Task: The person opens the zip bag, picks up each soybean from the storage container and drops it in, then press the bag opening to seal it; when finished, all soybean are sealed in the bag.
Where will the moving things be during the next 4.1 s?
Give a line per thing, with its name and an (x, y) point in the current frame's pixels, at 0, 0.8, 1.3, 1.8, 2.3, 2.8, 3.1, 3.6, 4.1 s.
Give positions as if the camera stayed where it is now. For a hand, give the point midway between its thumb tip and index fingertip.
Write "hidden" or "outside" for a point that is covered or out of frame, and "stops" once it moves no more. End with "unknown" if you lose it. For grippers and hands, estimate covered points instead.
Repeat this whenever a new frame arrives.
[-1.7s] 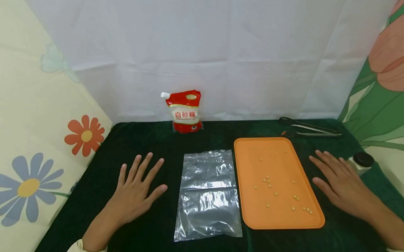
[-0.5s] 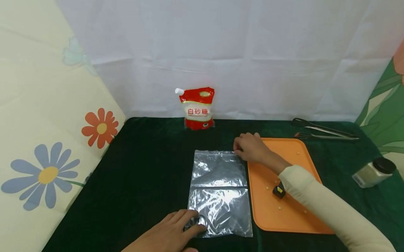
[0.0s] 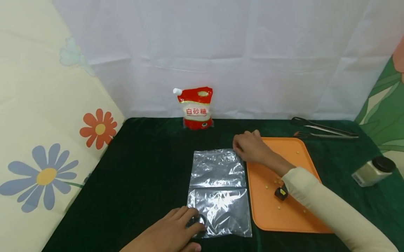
left hand: (191, 239) (200, 163) (197, 166) (197, 169) stops
right hand: (221, 148) (227, 155) (230, 161) (230, 163) (240, 156) (273, 145) (282, 147) (282, 150) (276, 145)

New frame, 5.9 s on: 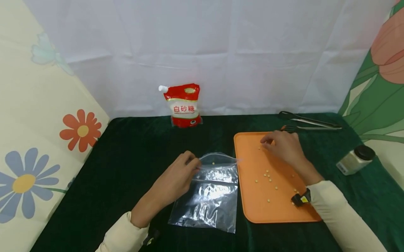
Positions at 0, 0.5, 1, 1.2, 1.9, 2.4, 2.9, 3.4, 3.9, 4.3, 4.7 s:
small yellow soybean: (259, 148) (259, 149) (260, 149) (260, 145) (235, 155) (223, 163) hidden hidden hidden hidden hidden
small yellow soybean: (267, 171) (267, 171) (267, 171) (267, 171) (267, 171) (267, 171) (267, 171) (267, 171) (266, 170) (249, 159) (236, 160)
right hand: (248, 142) (246, 146) (246, 146) (246, 142) (224, 153) (221, 155) (248, 164) (252, 169) (250, 167) (237, 159) (224, 159)

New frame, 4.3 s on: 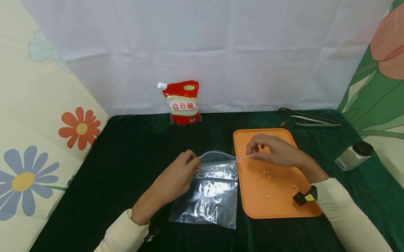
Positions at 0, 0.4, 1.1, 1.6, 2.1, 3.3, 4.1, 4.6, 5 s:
small yellow soybean: (249, 155) (236, 157) (215, 160) hidden hidden hidden hidden hidden hidden
small yellow soybean: (256, 177) (256, 177) (256, 177) (256, 177) (254, 177) (235, 161) hidden hidden hidden
small yellow soybean: (264, 172) (264, 172) (264, 172) (264, 172) (264, 172) (264, 172) (264, 172) (264, 172) (248, 157)
right hand: (236, 155) (224, 156) (229, 150) (242, 171) (241, 176) (221, 160) (248, 165) (249, 169) (234, 156)

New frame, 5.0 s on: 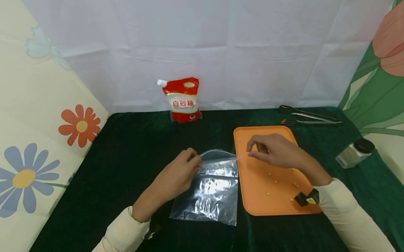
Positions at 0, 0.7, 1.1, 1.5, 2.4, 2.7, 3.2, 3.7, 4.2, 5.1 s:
small yellow soybean: (248, 154) (235, 156) (219, 157) hidden hidden hidden hidden hidden hidden hidden
small yellow soybean: (269, 170) (269, 170) (269, 170) (269, 170) (269, 170) (298, 168) (297, 168) (271, 158) (236, 157) hidden
right hand: (235, 153) (223, 156) (233, 148) (269, 154) (281, 160) (283, 164) (281, 165) (259, 157) (226, 156) (232, 149)

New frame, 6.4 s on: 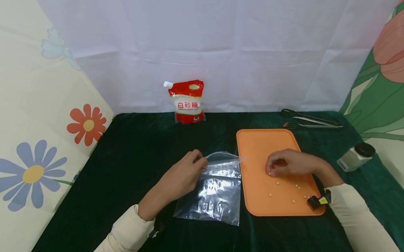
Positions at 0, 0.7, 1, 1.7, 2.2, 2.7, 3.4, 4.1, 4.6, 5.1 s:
small yellow soybean: (270, 174) (244, 158) (241, 158) hidden hidden hidden hidden hidden hidden hidden
small yellow soybean: (294, 171) (294, 171) (294, 171) (294, 171) (294, 171) (294, 172) (271, 154) (241, 159) (211, 161) (211, 161)
right hand: (255, 171) (233, 156) (231, 157) (250, 150) (276, 168) (278, 169) (258, 153) (230, 157) (230, 156) (256, 173)

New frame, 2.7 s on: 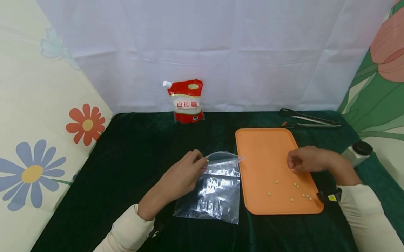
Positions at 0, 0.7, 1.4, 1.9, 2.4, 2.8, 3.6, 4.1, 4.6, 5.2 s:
small yellow soybean: (293, 170) (270, 152) (240, 157) (211, 159) stops
small yellow soybean: (276, 182) (276, 182) (276, 182) (276, 182) (276, 182) (276, 181) (273, 179) (252, 161) (243, 157) (239, 156)
right hand: (277, 168) (256, 152) (229, 156) (229, 155) (255, 171) (261, 179) (258, 176) (239, 160) (231, 155) (226, 156)

